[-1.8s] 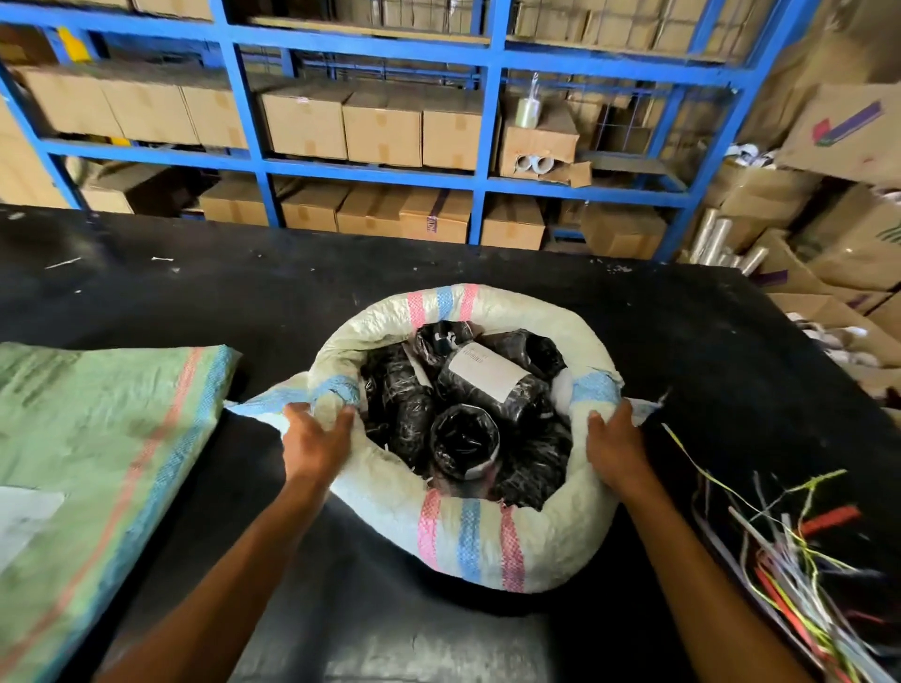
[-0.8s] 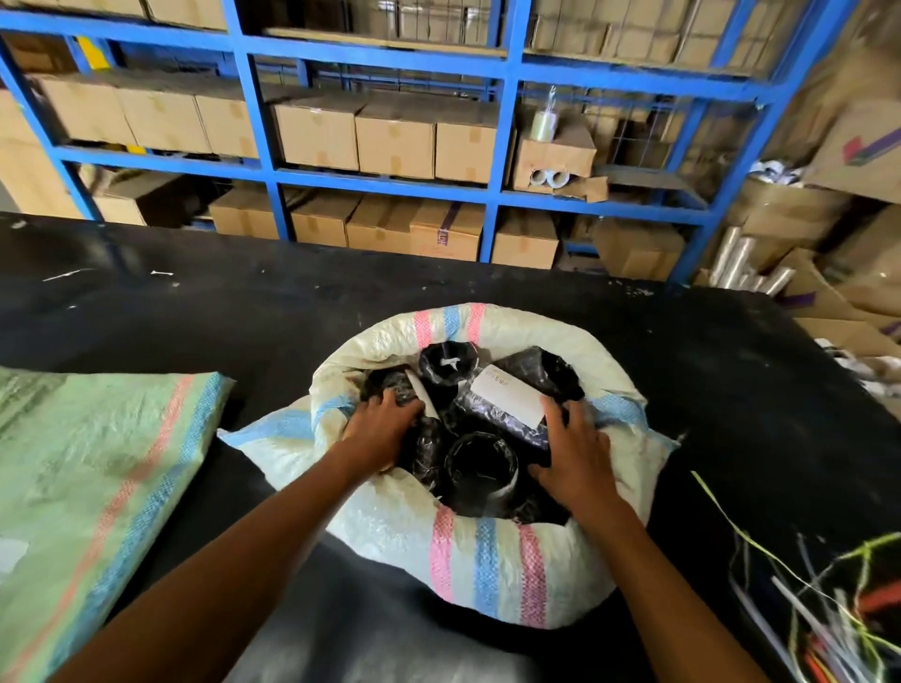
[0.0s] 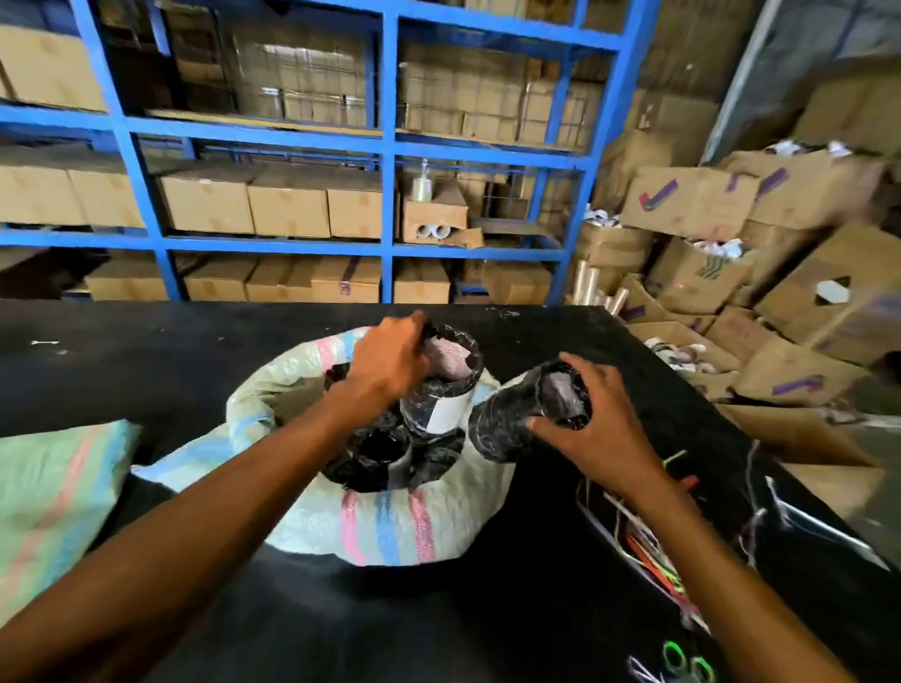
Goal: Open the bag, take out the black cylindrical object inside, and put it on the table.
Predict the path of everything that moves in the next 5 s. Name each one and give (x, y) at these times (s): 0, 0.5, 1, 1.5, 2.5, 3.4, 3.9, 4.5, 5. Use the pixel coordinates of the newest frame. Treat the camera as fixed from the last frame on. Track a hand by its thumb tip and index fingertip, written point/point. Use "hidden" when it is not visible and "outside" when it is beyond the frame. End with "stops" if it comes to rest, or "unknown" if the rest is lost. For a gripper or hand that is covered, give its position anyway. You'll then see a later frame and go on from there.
black wrapped cylinder: (442, 383) (589, 570) (591, 586) hidden hidden (589, 558) stops
black wrapped cylinder: (528, 411) (644, 656) outside hidden hidden outside stops
black wrapped cylinder: (377, 453) (377, 453) (377, 453) (377, 453) (395, 469) (427, 454) (519, 587) (513, 618) (513, 618)
black wrapped cylinder: (427, 385) (427, 385) (427, 385) (427, 385) (412, 381) (531, 488) outside outside outside
left hand: (422, 347)/(425, 328) (605, 535)/(580, 517) (585, 540)/(565, 545) (406, 427)/(407, 435) (373, 447)/(371, 420) (397, 429)/(395, 431) (490, 594)/(488, 611) (484, 599)/(482, 619) (312, 439)/(328, 439)
right hand: (528, 421)/(557, 354) (638, 672)/(646, 550) outside/(633, 571) (459, 452)/(464, 447) (409, 403)/(422, 398) (551, 494)/(570, 460) outside (578, 668)/(554, 646) (419, 461)/(419, 457)

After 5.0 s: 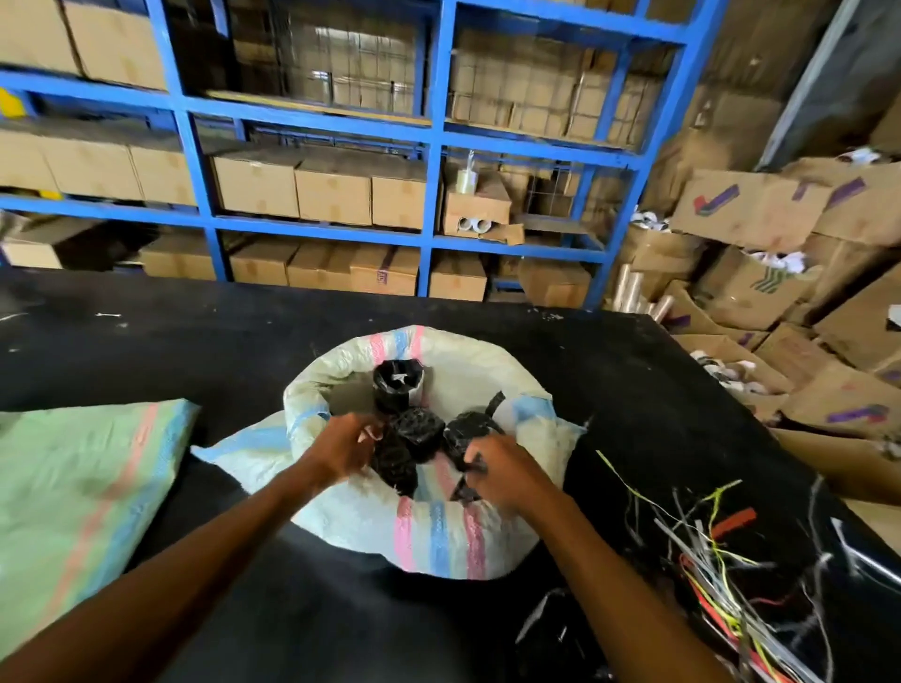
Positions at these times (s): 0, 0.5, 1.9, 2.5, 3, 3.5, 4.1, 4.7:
black wrapped cylinder: (398, 384) (396, 384) (487, 631) (472, 643) (479, 640) stops
black wrapped cylinder: (467, 490) (495, 483) outside outside outside stops
black wrapped cylinder: hidden hidden hidden hidden hidden hidden (349, 396) (328, 438)
black wrapped cylinder: hidden hidden hidden hidden hidden hidden (482, 388) (418, 464)
left hand: (364, 438)/(378, 438) (378, 421)/(389, 381) (476, 670)/(456, 611) outside/(459, 672) (391, 484)/(399, 484) (333, 425)/(335, 407) (352, 407)/(349, 388) (333, 445)/(324, 397)
right hand: (470, 470)/(469, 465) (468, 504)/(495, 480) outside outside (486, 493)/(494, 449) (481, 417)/(477, 401) (487, 391)/(484, 384) (422, 459)/(459, 459)

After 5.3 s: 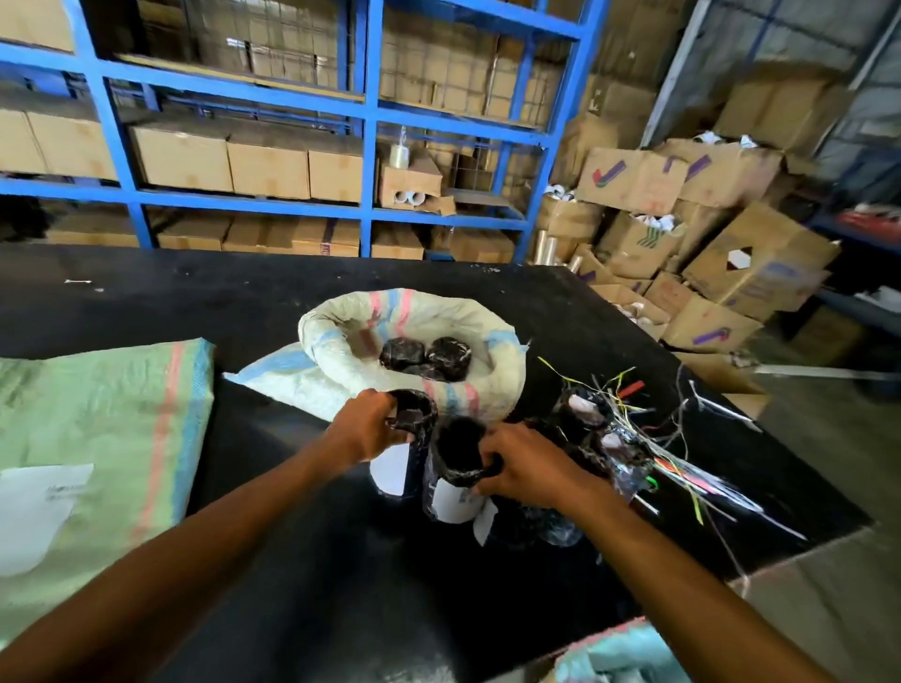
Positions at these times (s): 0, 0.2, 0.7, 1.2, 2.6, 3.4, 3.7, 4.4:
black wrapped cylinder: (401, 442) (415, 459) (438, 468) stops
black wrapped cylinder: (459, 469) (454, 501) (459, 528) (470, 507) stops
small black wrapped package: hidden hidden hidden hidden (381, 329) (348, 478) (364, 484) (380, 494)
small black wrapped package: (428, 373) (428, 373) (428, 373) (428, 373) (431, 339) (360, 580) (350, 591) (373, 600)
left hand: (414, 432)/(397, 416) (427, 455)/(407, 445) (445, 478)/(439, 458) (415, 353)/(416, 347) (371, 340)/(378, 309) (330, 497)/(335, 453) (348, 506)/(342, 462) (358, 518)/(365, 519)
right hand: (473, 489)/(493, 469) (483, 525)/(496, 507) (475, 527)/(478, 512) (469, 361)/(465, 364) (429, 365)/(436, 339) (387, 639)/(358, 538) (377, 604)/(340, 543) (385, 588)/(363, 544)

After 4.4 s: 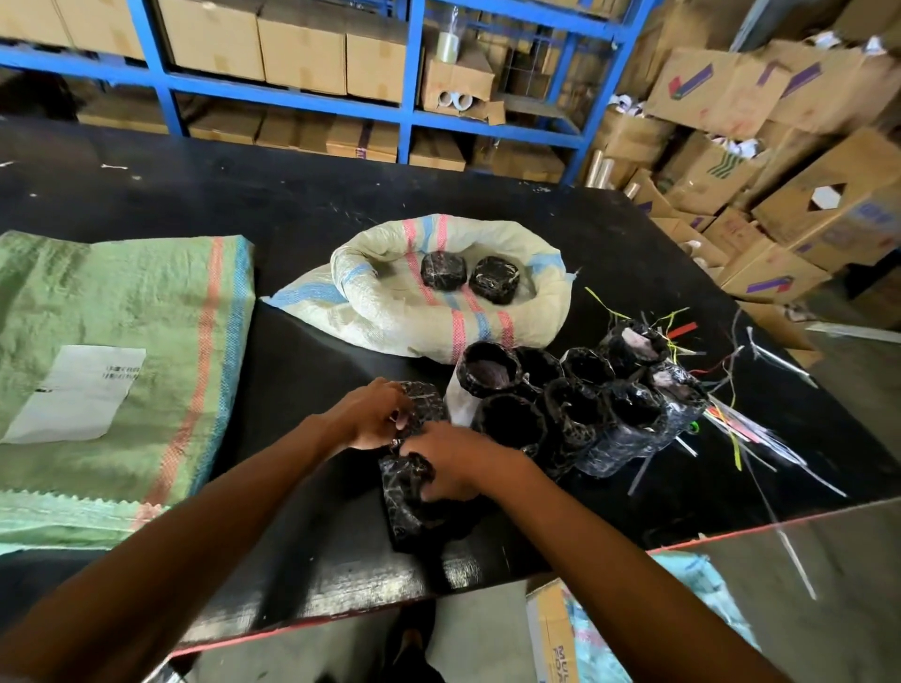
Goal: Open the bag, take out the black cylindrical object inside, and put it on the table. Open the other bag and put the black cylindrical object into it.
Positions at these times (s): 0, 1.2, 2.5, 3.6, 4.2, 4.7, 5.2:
green woven sack with stripes: (113, 383) (113, 383) (113, 383) (113, 383) (135, 404) (108, 388) (72, 378)
small black wrapped package: (443, 270) (452, 268) (398, 353) hidden hidden hidden hidden
small black wrapped package: (494, 279) (494, 271) (423, 440) (419, 491) hidden hidden hidden
left hand: (397, 425)/(404, 426) (454, 288)/(449, 255) (415, 380)/(383, 335) (274, 366)/(260, 370) (107, 336)/(108, 324) (107, 275)/(99, 206) outside
right hand: (424, 490)/(403, 448) (481, 287)/(485, 260) (431, 477)/(413, 395) (305, 396)/(311, 380) (226, 258)/(218, 231) (162, 257)/(170, 245) (151, 230)/(157, 220)

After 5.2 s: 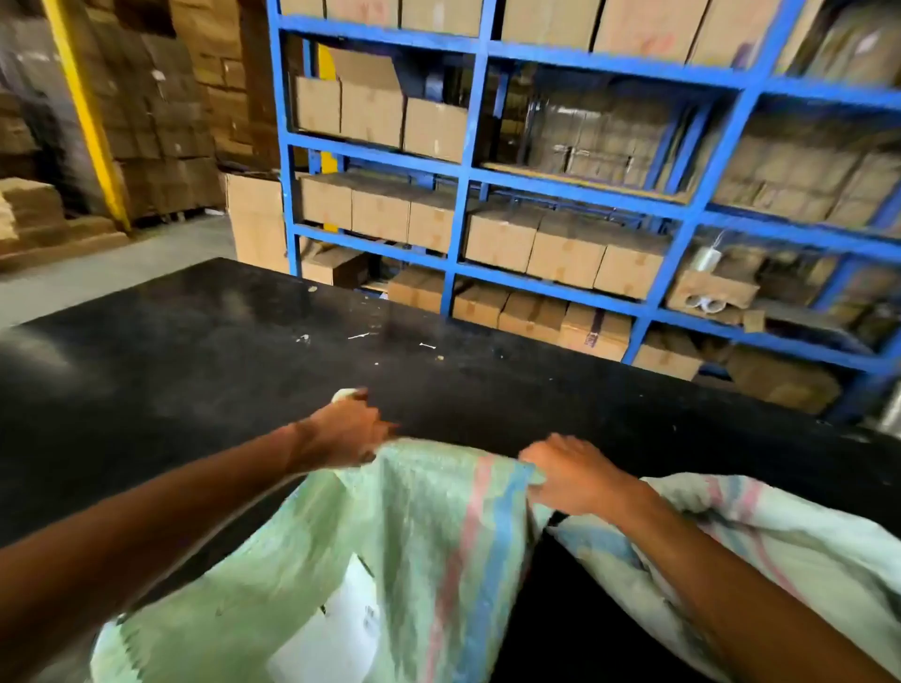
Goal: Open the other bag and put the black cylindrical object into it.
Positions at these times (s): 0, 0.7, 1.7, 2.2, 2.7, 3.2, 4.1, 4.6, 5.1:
green woven sack with stripes: (373, 563) (471, 391) (374, 538) (385, 523) (378, 579) (373, 556) (408, 521) (414, 514) (404, 537)
left hand: (375, 445)/(393, 425) (300, 393)/(319, 373) (377, 424)/(407, 383) (397, 443)/(405, 438) (355, 587)/(355, 587) (318, 451)/(306, 450) (227, 351)/(237, 338) (197, 347)/(191, 351) (153, 391)/(171, 394)
right hand: (524, 486)/(524, 469) (477, 468)/(496, 435) (526, 466)/(519, 425) (517, 467)/(513, 458) (451, 648)/(501, 656) (598, 535)/(597, 520) (642, 459)/(642, 439) (712, 477)/(725, 446) (728, 497)/(720, 493)

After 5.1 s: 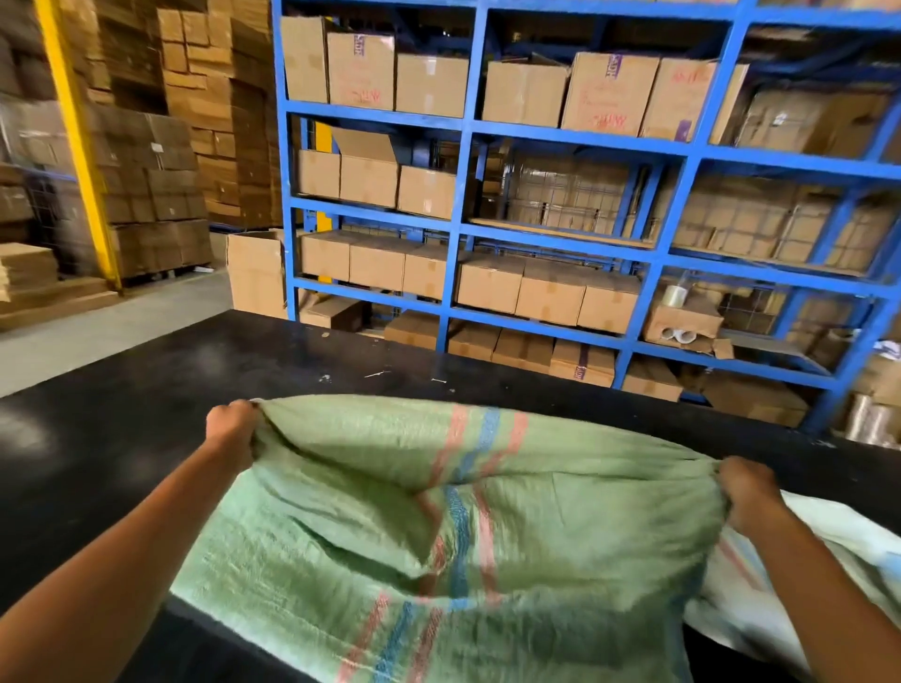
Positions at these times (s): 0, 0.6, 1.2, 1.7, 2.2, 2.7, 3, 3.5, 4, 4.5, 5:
green woven sack with stripes: (450, 542) (449, 563) (451, 557) (447, 565) (453, 590) (443, 580) (462, 559) (446, 533) (449, 566) (468, 565) (454, 547)
left hand: (249, 413)/(262, 415) (244, 432)/(246, 422) (241, 412)/(256, 420) (250, 446)/(236, 438) (231, 421)/(243, 433) (248, 448)/(239, 436) (227, 417)/(209, 427) (262, 394)/(243, 396) (224, 450)/(214, 428) (207, 437)/(216, 448) (223, 446)/(235, 445)
right hand: (723, 470)/(716, 471) (712, 492)/(705, 486) (689, 485)/(691, 478) (684, 487)/(679, 484) (689, 538)/(701, 513) (679, 502)/(666, 501) (693, 461)/(686, 462) (670, 424)/(659, 438) (694, 494)/(689, 497) (727, 481)/(717, 474) (670, 457)/(660, 462)

